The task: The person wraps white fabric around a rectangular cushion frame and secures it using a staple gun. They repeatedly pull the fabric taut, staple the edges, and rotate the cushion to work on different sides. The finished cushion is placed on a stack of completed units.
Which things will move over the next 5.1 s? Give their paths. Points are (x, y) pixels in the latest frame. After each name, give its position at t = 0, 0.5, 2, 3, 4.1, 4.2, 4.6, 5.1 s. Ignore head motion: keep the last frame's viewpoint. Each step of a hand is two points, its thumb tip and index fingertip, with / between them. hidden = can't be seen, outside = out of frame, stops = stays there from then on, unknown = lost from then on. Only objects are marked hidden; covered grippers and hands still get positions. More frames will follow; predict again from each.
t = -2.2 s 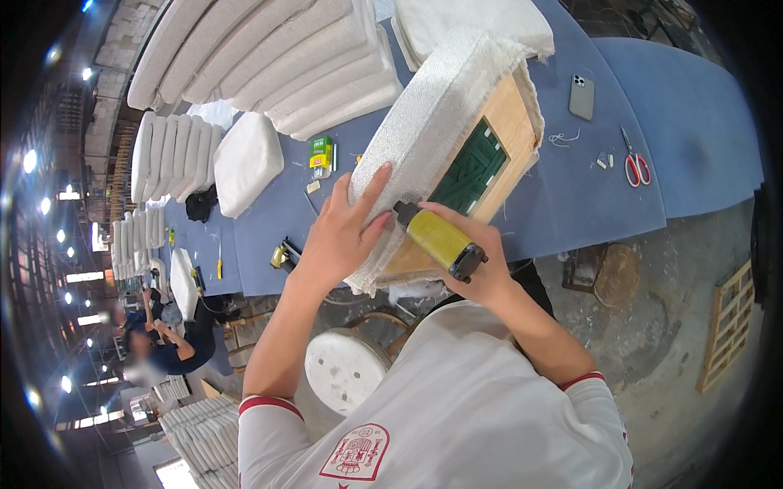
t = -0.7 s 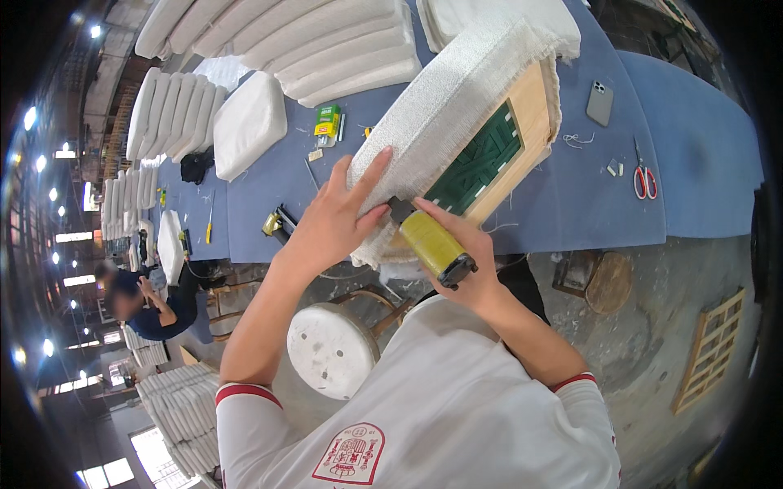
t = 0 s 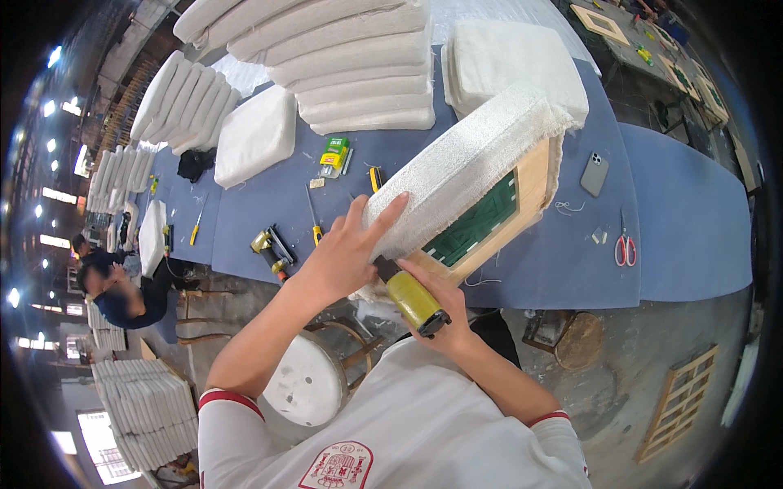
white fabric-covered cushion with wooden frame: (471, 189) (475, 196) (518, 233) (515, 230) (497, 240) (490, 238) (460, 236) (439, 175)
yellow and black staple gun: (411, 297) (547, 270) (581, 270) stops
left hand: (366, 271)/(402, 197) (414, 283)/(388, 200) (513, 201)/(513, 189) (595, 159)/(590, 130) (409, 257)/(409, 251) (395, 280)/(395, 273) (411, 329)/(404, 318) (378, 288)/(347, 250)
right hand: (406, 305)/(404, 259) (545, 284)/(546, 250) (515, 271)/(506, 248) (612, 209)/(611, 192) (540, 238)/(547, 185) (515, 263)/(511, 207) (445, 310)/(401, 260) (668, 153)/(641, 110)

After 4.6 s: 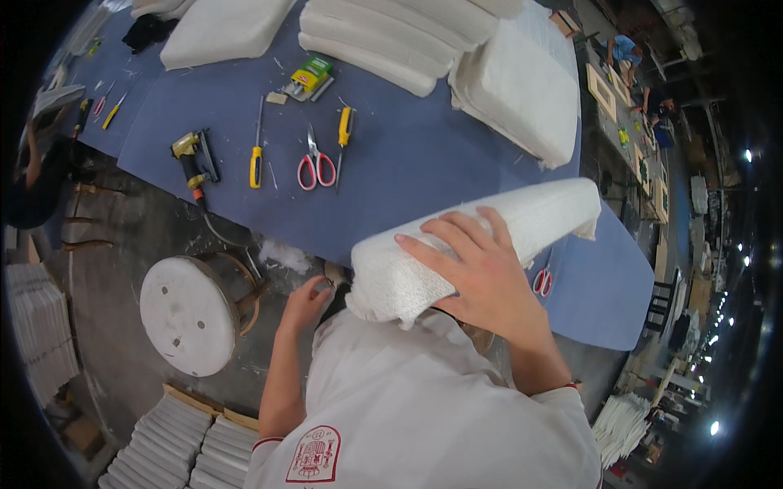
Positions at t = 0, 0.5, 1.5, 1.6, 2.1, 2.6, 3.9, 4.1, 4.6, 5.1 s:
white fabric-covered cushion with wooden frame: (477, 242) (476, 171) (530, 221) (530, 221) (519, 214) (527, 240) (490, 178) (501, 180) (493, 185) (513, 226)
yellow and black staple gun: (504, 284) (504, 284) (504, 284) (504, 284) (504, 284) (504, 279) (559, 202) (559, 219) (498, 266) (498, 266)
left hand: (330, 293)/(322, 277) (340, 255)/(315, 199) (575, 206)/(547, 210) (572, 206)/(545, 213) (567, 254)/(566, 205) (551, 277)/(570, 233) (541, 170)/(577, 148) (536, 178)/(574, 144) (553, 174)/(574, 132) (444, 216)/(435, 186)
right hand: (429, 306)/(407, 243) (645, 254)/(641, 213) (552, 257)/(533, 269) (544, 254)/(530, 265) (531, 265)/(532, 258) (494, 292)/(507, 280) (542, 210)/(541, 202) (543, 224)/(541, 217) (453, 261)/(452, 243) (448, 273)/(432, 276)

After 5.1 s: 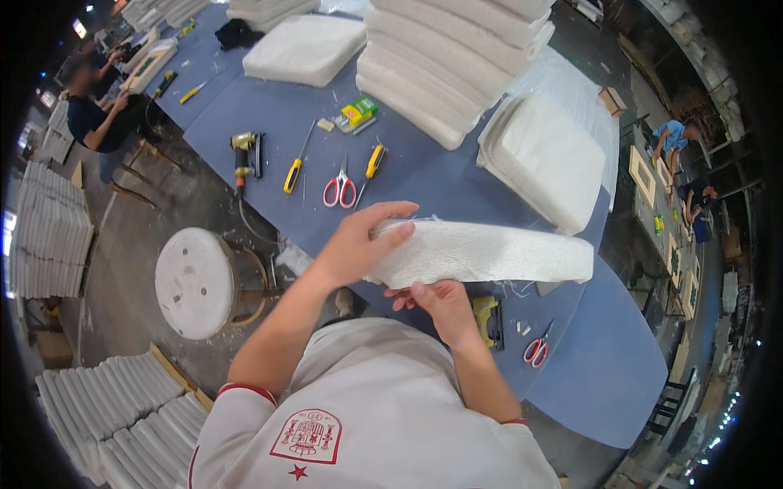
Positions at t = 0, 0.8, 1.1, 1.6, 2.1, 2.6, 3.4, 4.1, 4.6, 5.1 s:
white fabric-covered cushion with wooden frame: (477, 254) (468, 246) (474, 244) (479, 216) (473, 209) (433, 221) (450, 226) (490, 267) (461, 218) (467, 221)
yellow and black staple gun: (488, 320) (488, 320) (493, 321) (492, 308) (397, 237) (471, 275) (499, 255) (494, 360) (499, 231) (530, 230)
left hand: (409, 228)/(413, 206) (403, 282)/(391, 213) (401, 272)/(394, 214) (404, 206)/(400, 156) (384, 193)/(396, 147) (336, 232)/(346, 174) (513, 189)/(489, 156) (503, 304)/(513, 246) (508, 155)/(498, 138) (489, 178)/(513, 154)
right hand: (406, 283)/(395, 286) (399, 291)/(396, 276) (448, 303)/(453, 290) (480, 300)/(488, 298) (374, 257)/(391, 243) (447, 282)/(459, 274) (480, 260)/(488, 249) (475, 339)/(483, 321) (470, 249)/(497, 206) (496, 228)/(529, 206)

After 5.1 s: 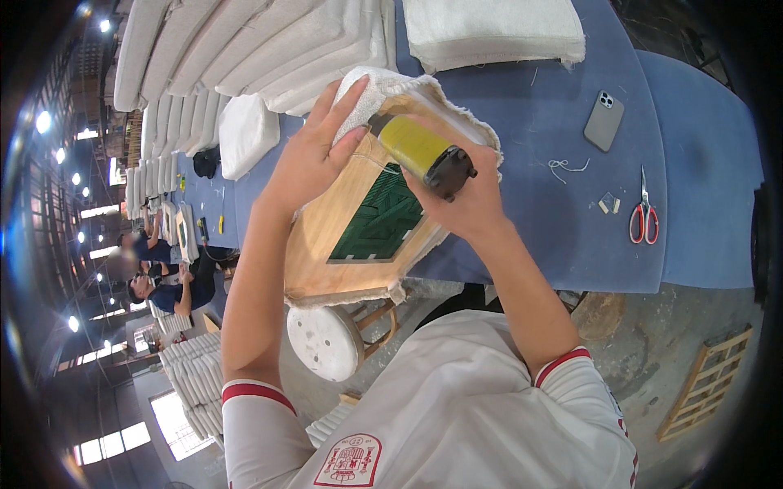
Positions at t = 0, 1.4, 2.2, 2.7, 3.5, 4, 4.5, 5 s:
white fabric-covered cushion with wooden frame: (382, 189) (373, 196) (363, 200) (356, 200) (356, 208) (353, 207) (350, 208) (345, 210)
yellow and black staple gun: (421, 153) (378, 172) (376, 187) (366, 197) (362, 200) (356, 217) (352, 217) (337, 229)
left hand: (361, 132)/(361, 81) (340, 158)/(343, 103) (332, 171)/(327, 125) (330, 190)/(332, 126) (322, 193)/(317, 145) (323, 209)/(318, 147) (307, 202)/(303, 161) (313, 219)/(305, 167)
right hand: (405, 175)/(408, 120) (373, 191)/(365, 144) (366, 206)/(360, 166) (358, 213)/(352, 174) (347, 216)/(347, 181) (345, 234)/(339, 202) (344, 233)/(337, 202) (332, 245)/(319, 212)

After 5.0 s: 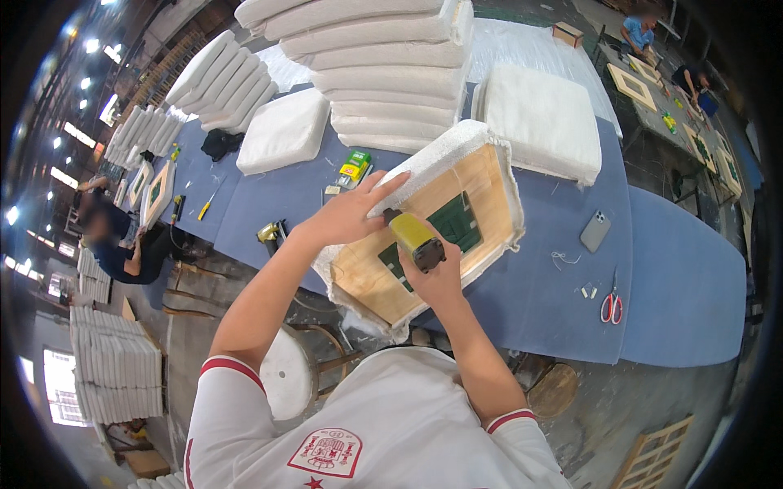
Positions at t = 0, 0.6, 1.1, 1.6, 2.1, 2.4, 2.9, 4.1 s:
white fabric-covered cushion with wooden frame: (422, 226) (418, 228) (414, 226) (413, 229) (409, 232) (410, 235) (413, 237) (405, 232)
yellow and black staple gun: (415, 237) (415, 249) (396, 253) (398, 264) (391, 262) (388, 267) (396, 273) (401, 289)
left hand: (383, 223)/(407, 174) (372, 211)/(381, 179) (358, 239)/(388, 186) (348, 216)/(354, 192) (353, 250)/(370, 202) (349, 258)/(373, 205) (341, 234)/(349, 207) (343, 277)/(340, 214)
right hand: (400, 251)/(407, 216) (400, 261)/(407, 231) (382, 268)/(386, 230) (386, 279)/(386, 244) (378, 276)/(381, 242) (377, 287)/(377, 251) (377, 284)/(383, 251) (393, 305)/(391, 269)

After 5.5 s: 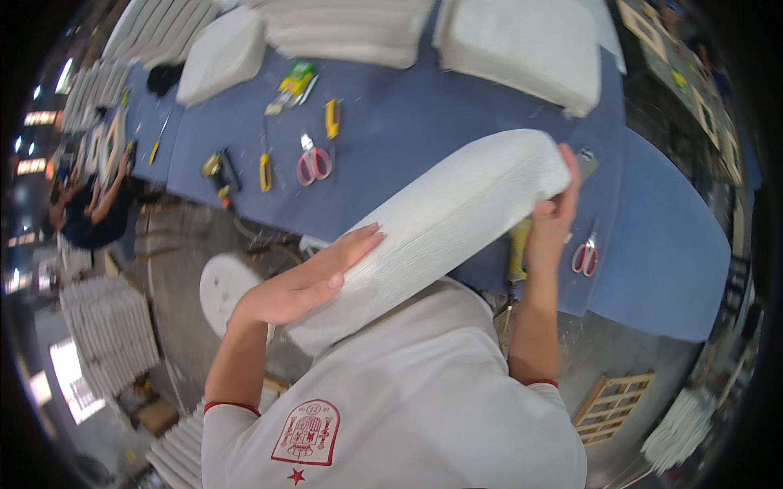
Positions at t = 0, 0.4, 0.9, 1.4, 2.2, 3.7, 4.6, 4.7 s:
white fabric-covered cushion with wooden frame: (428, 232) (440, 247) (423, 232) (402, 181) (437, 195) (456, 194) stops
left hand: (342, 273)/(378, 235) (542, 168)/(553, 151) (305, 209)/(303, 197) (323, 217)/(315, 192) (347, 263)/(336, 172) (397, 270)/(341, 188) (395, 265)/(345, 194) (394, 264)/(344, 194)
right hand: (542, 197)/(561, 148) (536, 216)/(567, 182) (377, 285)/(331, 253) (563, 210)/(600, 92) (414, 262)/(413, 225) (412, 286)/(408, 235) (481, 240)/(477, 222) (486, 242)/(485, 223)

